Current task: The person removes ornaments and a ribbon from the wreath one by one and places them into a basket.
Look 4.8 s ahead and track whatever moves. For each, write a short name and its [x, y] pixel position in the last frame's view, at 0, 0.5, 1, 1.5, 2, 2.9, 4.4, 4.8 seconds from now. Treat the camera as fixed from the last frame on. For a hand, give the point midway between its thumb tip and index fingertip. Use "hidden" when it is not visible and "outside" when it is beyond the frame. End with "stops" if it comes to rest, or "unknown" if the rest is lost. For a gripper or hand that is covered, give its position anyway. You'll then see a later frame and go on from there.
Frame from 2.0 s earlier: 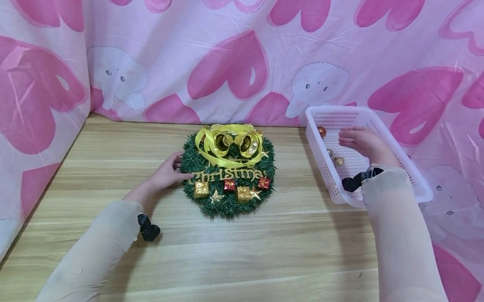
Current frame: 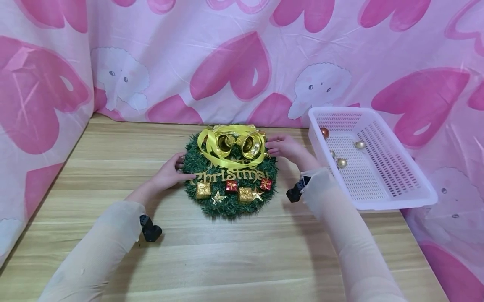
yellow satin ribbon: [229, 158] [229, 158] [230, 157] [233, 152] [238, 143] [246, 137] [237, 159] [237, 162]
right hand: [268, 143] [262, 148] [261, 149] [266, 146] [276, 134] [284, 126] [265, 146] [259, 156]

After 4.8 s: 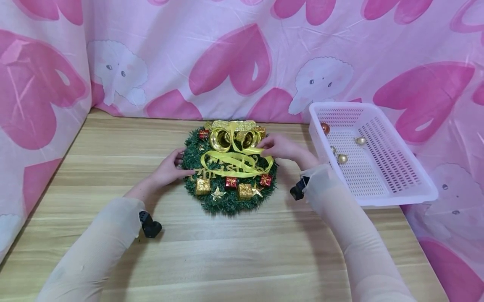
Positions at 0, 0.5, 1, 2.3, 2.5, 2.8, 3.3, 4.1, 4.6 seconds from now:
yellow satin ribbon: [237, 159] [237, 161] [237, 162] [237, 158] [238, 156] [240, 155] [248, 148] [271, 131] [286, 123]
right hand: [259, 152] [258, 162] [259, 164] [257, 166] [258, 163] [258, 161] [262, 151] [278, 133] [290, 124]

